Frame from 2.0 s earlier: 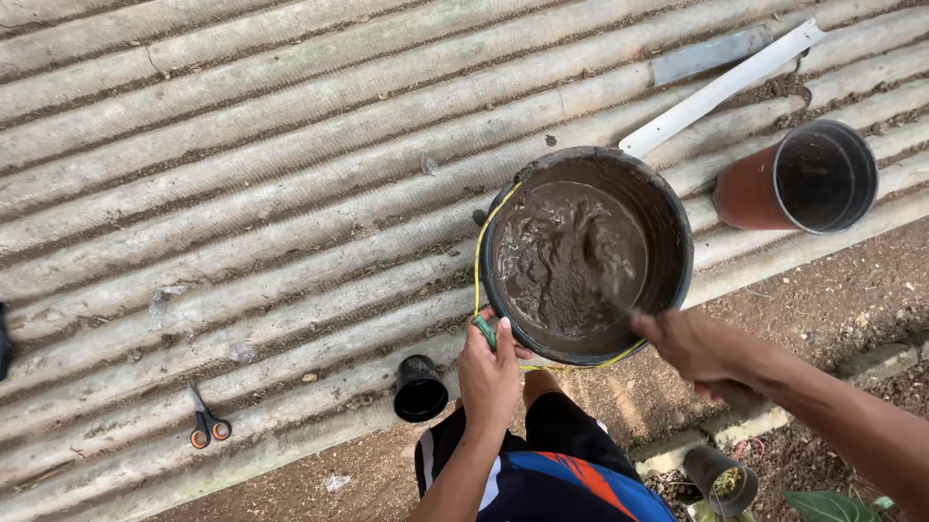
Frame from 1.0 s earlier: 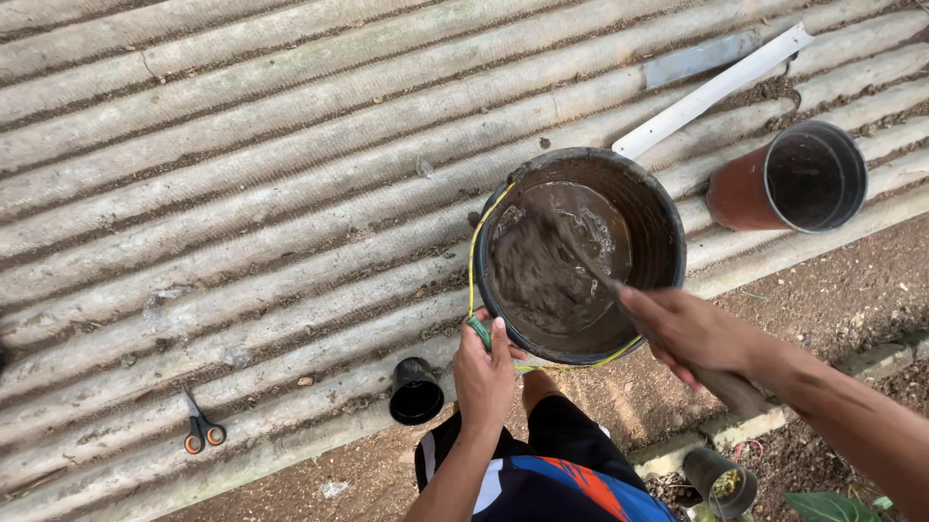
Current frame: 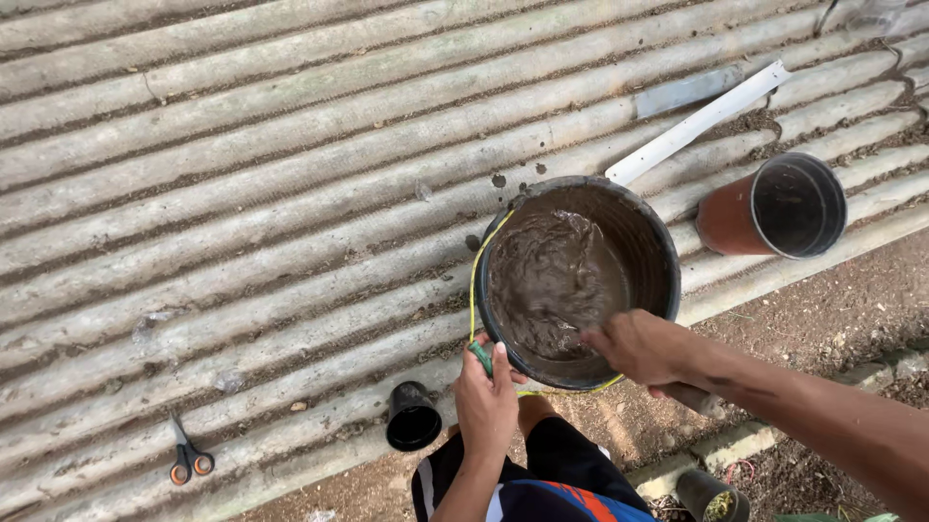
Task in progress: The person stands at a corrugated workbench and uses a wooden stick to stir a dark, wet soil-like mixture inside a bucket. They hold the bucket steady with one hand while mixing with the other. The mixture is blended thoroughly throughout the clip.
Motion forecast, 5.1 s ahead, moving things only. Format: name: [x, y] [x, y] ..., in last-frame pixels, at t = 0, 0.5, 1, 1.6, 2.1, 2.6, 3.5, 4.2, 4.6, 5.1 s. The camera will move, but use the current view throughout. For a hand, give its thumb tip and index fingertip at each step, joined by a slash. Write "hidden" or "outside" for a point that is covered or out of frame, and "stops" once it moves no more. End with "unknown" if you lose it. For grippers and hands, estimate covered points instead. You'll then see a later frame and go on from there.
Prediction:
wooden-handled stirring stick: [602, 342] [592, 349] [592, 335] [579, 316] [573, 318] [610, 351] [632, 309] [588, 340] [637, 361] [576, 297]
right hand: [601, 318]/[625, 342] [592, 327]/[629, 357] [589, 316]/[621, 342] [579, 309]/[610, 334] [571, 309]/[609, 323] [614, 352]/[640, 385] [611, 308]/[644, 340] [592, 327]/[608, 353] [648, 373]/[684, 396] [581, 305]/[592, 322]

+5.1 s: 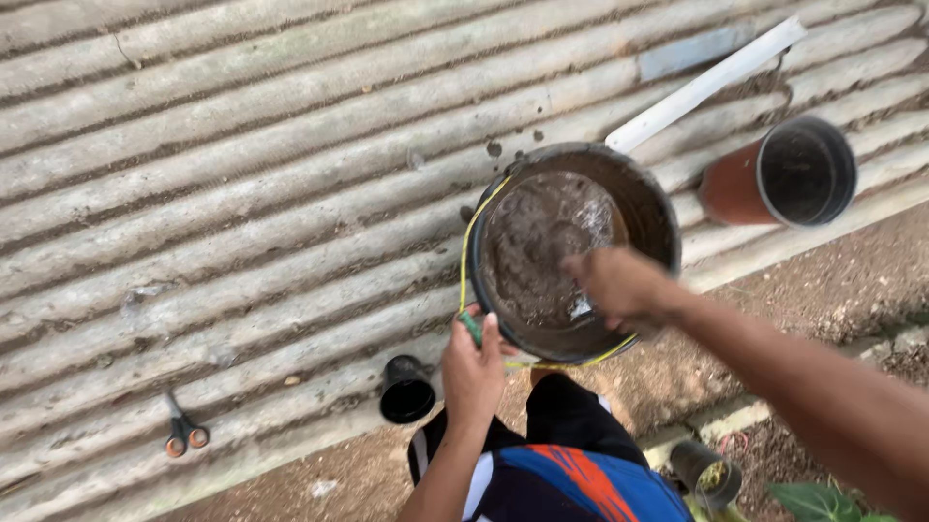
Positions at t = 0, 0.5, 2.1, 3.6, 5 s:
wooden-handled stirring stick: [575, 268] [665, 230] [574, 174] [627, 236] hidden
left hand: [494, 317]/[489, 310] [464, 327]/[437, 317] [458, 357]/[472, 328] [443, 296]/[427, 277] unknown
right hand: [580, 276]/[591, 294] [680, 244]/[714, 248] [595, 168]/[625, 143] [604, 222]/[645, 234] unknown

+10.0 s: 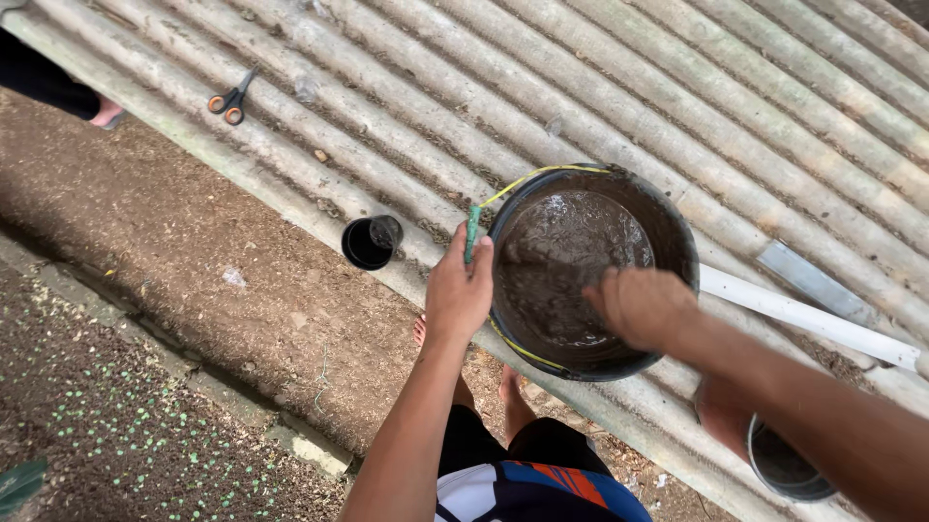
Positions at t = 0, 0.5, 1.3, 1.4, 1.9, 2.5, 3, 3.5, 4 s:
wooden-handled stirring stick: [592, 284] [604, 339] [660, 293] [631, 340] [621, 314] [477, 259] [579, 255] [568, 279] [565, 279]
left hand: [488, 241]/[464, 223] [489, 240]/[464, 226] [492, 241]/[472, 227] [489, 244]/[470, 231] [649, 352]/[645, 300] [440, 274]/[446, 251] [547, 256]/[545, 259] [545, 278]/[534, 277] [539, 283]/[529, 291]
right hand: [590, 292]/[624, 293] [601, 332]/[627, 336] [632, 309]/[667, 321] [617, 334]/[650, 353] [630, 266]/[596, 294] [665, 266]/[684, 258] [723, 288]/[704, 277] [731, 386]/[721, 369] [711, 403]/[708, 384]

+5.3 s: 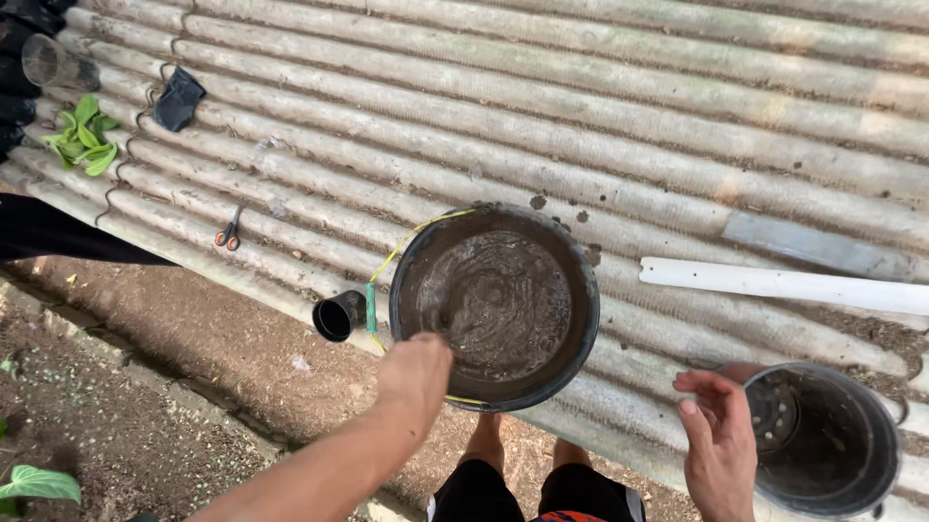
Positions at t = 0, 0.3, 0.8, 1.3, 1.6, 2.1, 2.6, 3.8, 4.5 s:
wooden-handled stirring stick: [441, 335] [448, 308] [453, 283] [472, 348] [531, 384] [621, 342] [568, 326] [620, 370] [599, 338]
left hand: [430, 366]/[429, 359] [433, 308]/[426, 313] [435, 306]/[439, 308] [465, 378]/[458, 373] [534, 442]/[527, 420] [413, 417]/[448, 425] [355, 358]/[376, 349] [397, 362]/[412, 358] [407, 367]/[422, 362]
right hand: [684, 400]/[693, 378] [683, 394]/[693, 373] [695, 393]/[707, 370] [645, 402]/[644, 397] [533, 397]/[517, 435] [614, 346]/[644, 367] [570, 323]/[588, 353] [630, 379]/[652, 409] [603, 372]/[624, 401]

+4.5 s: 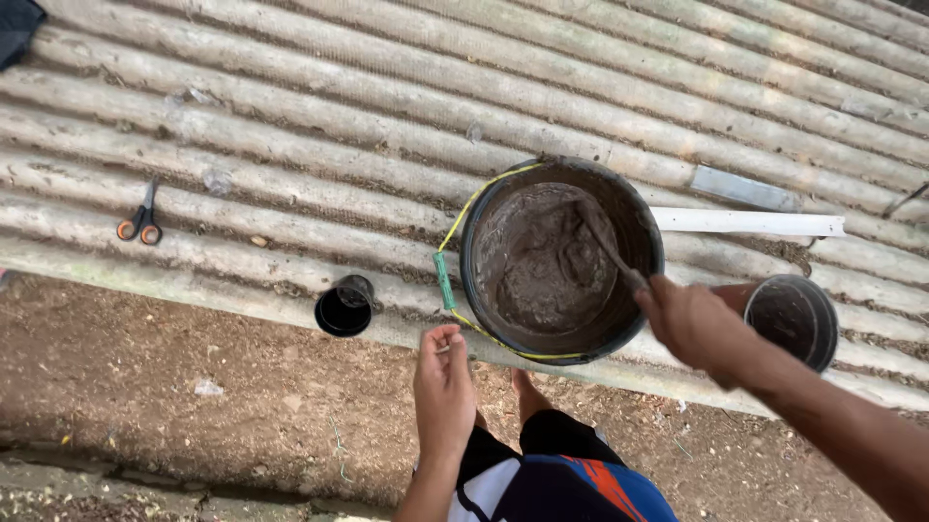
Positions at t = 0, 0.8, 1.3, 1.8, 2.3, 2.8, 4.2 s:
wooden-handled stirring stick: [634, 280] [599, 315] [605, 282] [591, 260] [582, 278] [581, 303] [585, 284]
left hand: [454, 340]/[457, 335] [443, 346]/[443, 341] [440, 348]/[440, 341] [454, 367]/[452, 361] [461, 383]/[457, 378] [461, 392]/[454, 385] [457, 416]/[446, 409]
right hand: [650, 308]/[661, 331] [596, 303]/[604, 325] [611, 302]/[618, 323] [602, 281]/[616, 294] [602, 297]/[597, 285] [610, 304]/[611, 293] [603, 291]/[602, 273]

